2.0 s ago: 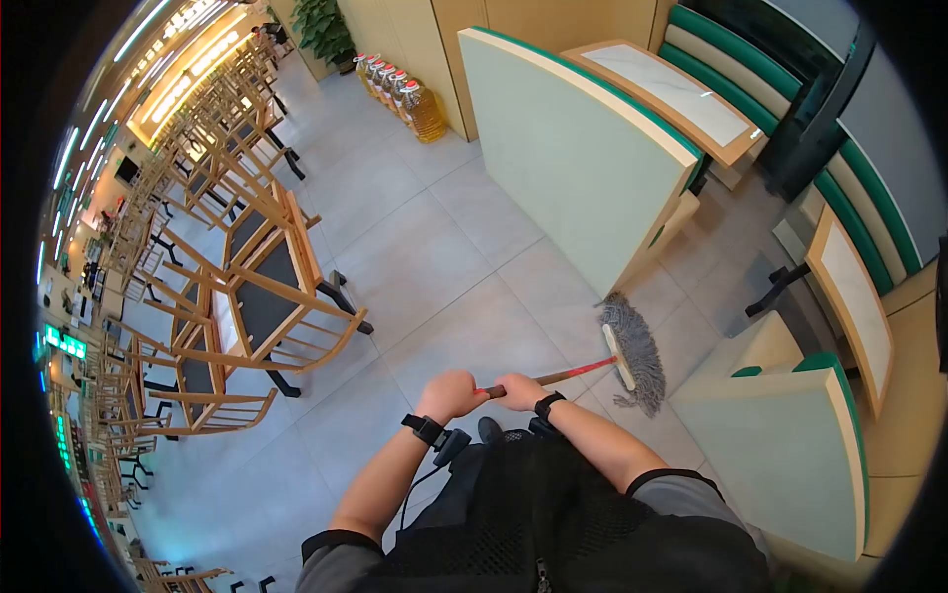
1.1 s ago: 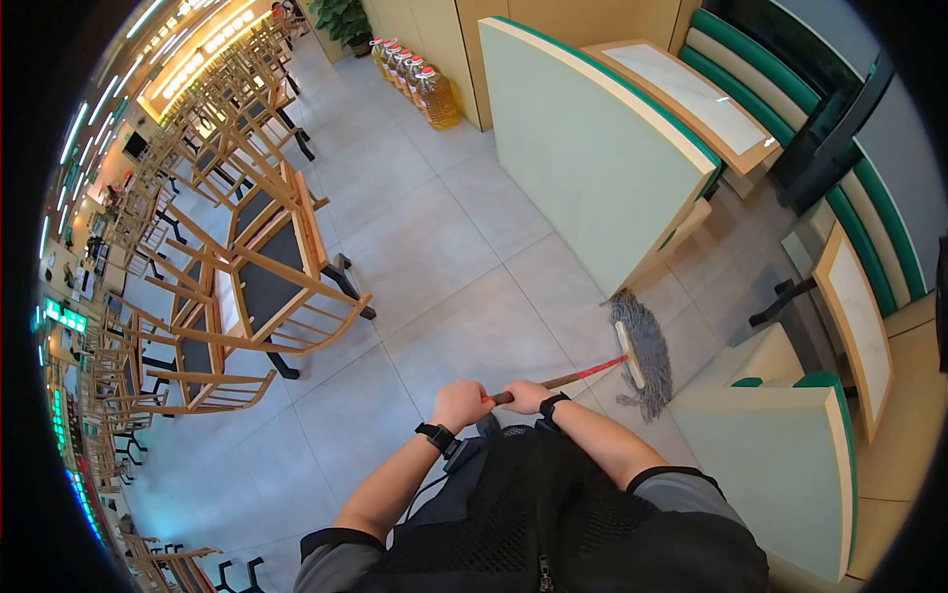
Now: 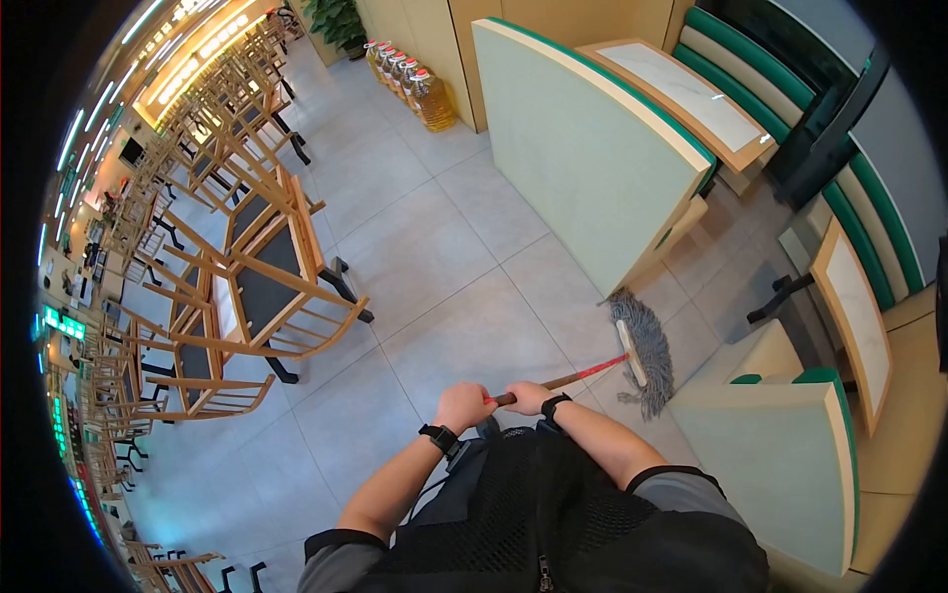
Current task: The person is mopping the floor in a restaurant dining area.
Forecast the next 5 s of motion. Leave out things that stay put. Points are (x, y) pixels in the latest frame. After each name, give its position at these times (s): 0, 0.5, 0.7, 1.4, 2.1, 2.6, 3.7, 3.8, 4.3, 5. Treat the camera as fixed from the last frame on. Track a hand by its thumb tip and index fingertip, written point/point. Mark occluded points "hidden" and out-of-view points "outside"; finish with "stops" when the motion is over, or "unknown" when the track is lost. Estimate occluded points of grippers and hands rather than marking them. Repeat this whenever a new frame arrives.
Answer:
gray string mop with red and brown handle: (609, 363) (612, 364) (614, 364) (661, 350) (603, 369) (553, 384) (673, 330) (668, 335) (564, 382) (566, 359)
right hand: (503, 409)/(509, 402) (506, 407)/(512, 401) (507, 409)/(513, 402) (568, 379)/(569, 375) (491, 393)/(496, 387) (459, 436)/(457, 429) (599, 372)/(603, 359) (579, 374)/(584, 365) (491, 417)/(491, 407) (544, 387)/(551, 381)

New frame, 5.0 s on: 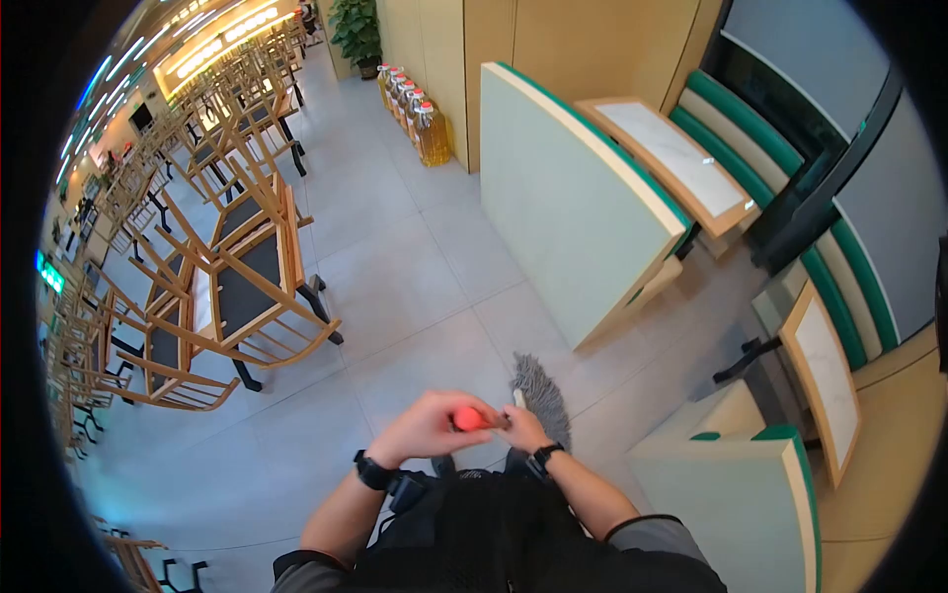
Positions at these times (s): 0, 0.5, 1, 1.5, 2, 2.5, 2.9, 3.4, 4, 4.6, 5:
gray string mop with red and brown handle: (521, 408) (492, 398) (478, 349) (482, 354) (479, 366) (489, 380) (495, 426) (494, 414) (504, 340) (477, 295) (429, 226)
left hand: (499, 437)/(502, 421) (472, 403)/(464, 380) (528, 417)/(518, 396) (551, 439)/(556, 428) (541, 445)/(544, 430) (493, 429)/(489, 423) (481, 446)/(475, 443) (502, 452)/(497, 448) (478, 391)/(469, 391) (470, 340)/(462, 346) (418, 293)/(413, 300)
right hand: (497, 433)/(505, 428) (490, 409)/(503, 398) (503, 365)/(503, 351) (520, 413)/(521, 404) (560, 485)/(565, 451) (600, 497)/(600, 506) outside (552, 575)/(564, 590) (576, 456)/(587, 469) (530, 409)/(530, 423) (466, 285)/(463, 295)

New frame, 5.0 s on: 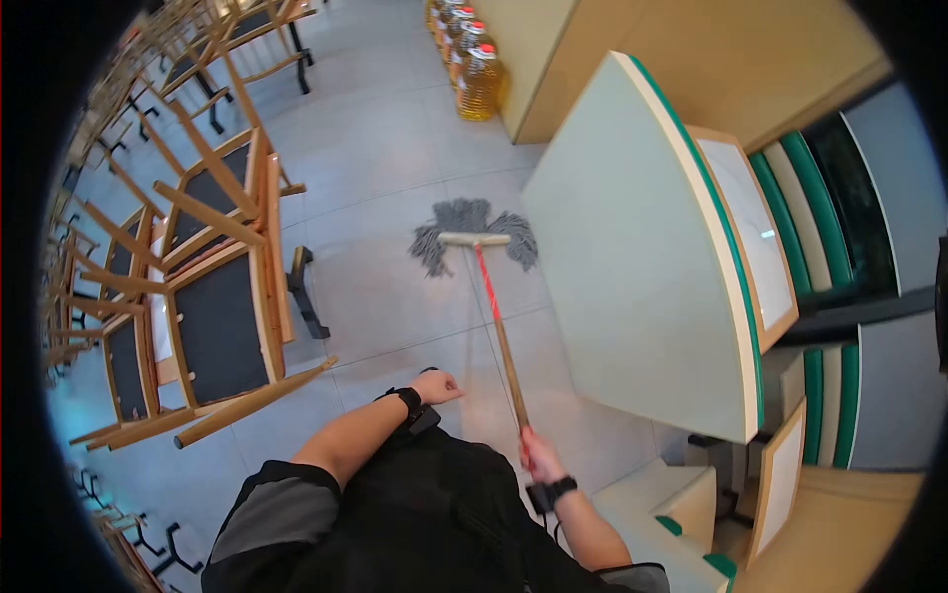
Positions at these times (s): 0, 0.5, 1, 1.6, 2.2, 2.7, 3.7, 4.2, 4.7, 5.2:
gray string mop with red and brown handle: (490, 294) (492, 235) (514, 396) (512, 493) (514, 486) (537, 410) (532, 454) (549, 473) (560, 416) (530, 299)
left hand: (461, 394)/(451, 391) (429, 387)/(419, 385) (498, 452)/(486, 443) (495, 486)/(487, 476) (458, 455)/(446, 448) (452, 434)/(441, 432) (502, 473)/(489, 464) (524, 494)/(514, 484) (560, 477)/(541, 480) (527, 371)/(512, 380)
right hand: (527, 409)/(521, 421) (520, 352)/(521, 369) (542, 557)/(541, 564) outside outside (534, 522)/(531, 531) (533, 590)/(534, 588) (555, 582)/(556, 585) (559, 511)/(560, 518) (520, 404)/(520, 405)

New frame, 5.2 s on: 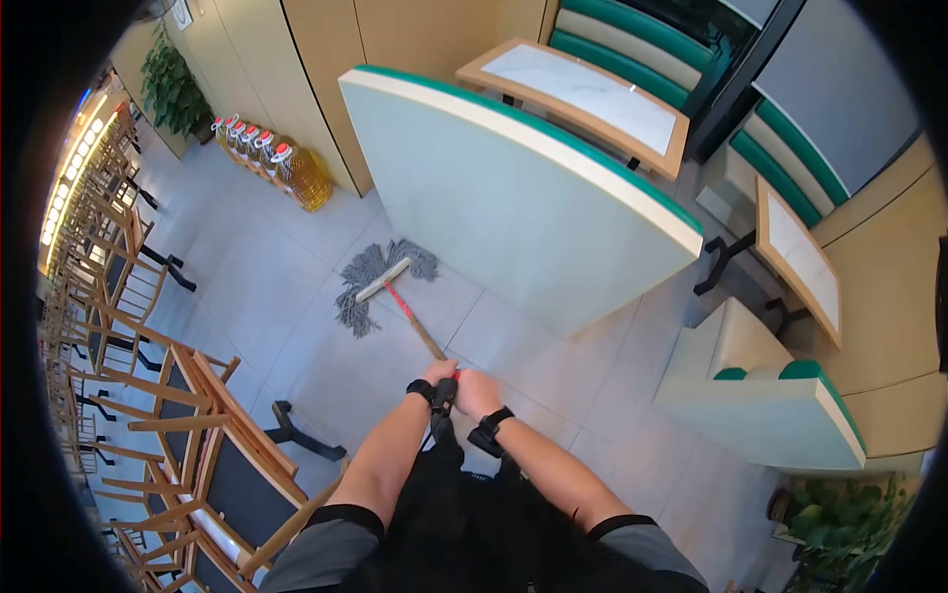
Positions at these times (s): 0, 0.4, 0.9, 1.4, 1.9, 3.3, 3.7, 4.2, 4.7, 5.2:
gray string mop with red and brown handle: (403, 307) (409, 316) (499, 399) (561, 438) (543, 401) (491, 358) (437, 317) (384, 285) (474, 316) (556, 363)
left hand: (457, 359)/(456, 374) (472, 372)/(471, 388) (585, 472)/(592, 456) (614, 511)/(611, 503) (626, 474)/(625, 465) (607, 461)/(609, 456) (544, 402)/(543, 396) (486, 332)/(478, 326) (578, 352)/(577, 344) (648, 440)/(635, 427)
right hand: (456, 387)/(460, 388) (468, 394)/(476, 393) (590, 471)/(591, 464) (635, 495)/(634, 499) (652, 455)/(649, 460) (632, 448)/(629, 449) (561, 383)/(559, 389) (485, 319)/(493, 317) (605, 342)/(604, 344) (679, 425)/(686, 436)

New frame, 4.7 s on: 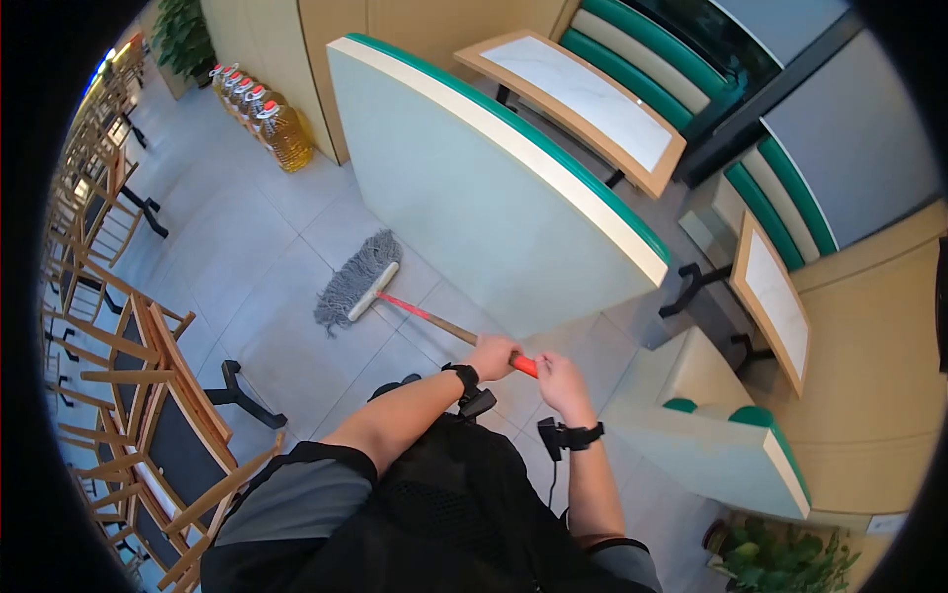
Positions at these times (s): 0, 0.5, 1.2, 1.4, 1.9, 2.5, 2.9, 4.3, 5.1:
gray string mop with red and brown handle: (410, 310) (488, 370) (493, 363) (482, 353) (444, 317) (440, 331) (439, 342) (384, 297) (358, 278)
left hand: (514, 362)/(515, 354) (574, 464)/(563, 448) (559, 437)/(552, 431) (552, 424)/(543, 416) (508, 385)/(500, 373) (492, 380)/(485, 371) (484, 396)/(482, 391) (471, 382)/(472, 379) (458, 382)/(456, 370)
right hand: (538, 359)/(539, 361) (606, 457)/(613, 468) (602, 434)/(602, 446) (595, 418)/(595, 430) (544, 371)/(547, 381) (532, 406)/(538, 414) (525, 428)/(532, 436) (508, 418)/(516, 412) (450, 377)/(456, 375)

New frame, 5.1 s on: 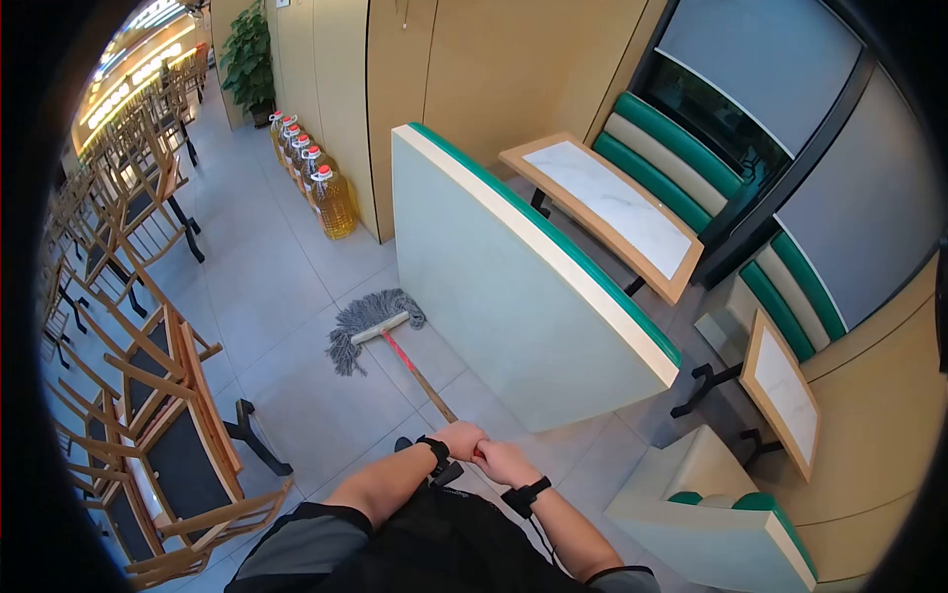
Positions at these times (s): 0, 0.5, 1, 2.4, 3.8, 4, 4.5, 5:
gray string mop with red and brown handle: (403, 357) (442, 411) (443, 407) (393, 388) (301, 304) (296, 296) (303, 262) (316, 266)
left hand: (481, 462)/(480, 452) (531, 535)/(522, 517) (540, 531)/(534, 521) (454, 456)/(447, 458) (342, 377)/(341, 373) (333, 366)/(333, 362) (324, 324)/(323, 314) (300, 315)/(302, 324)
right hand: (476, 456)/(482, 455) (531, 521)/(535, 519) (543, 520)/(543, 518) (443, 471)/(443, 455) (326, 392)/(333, 368) (316, 382)/(323, 358) (319, 335)/(316, 318) (329, 298)/(335, 318)

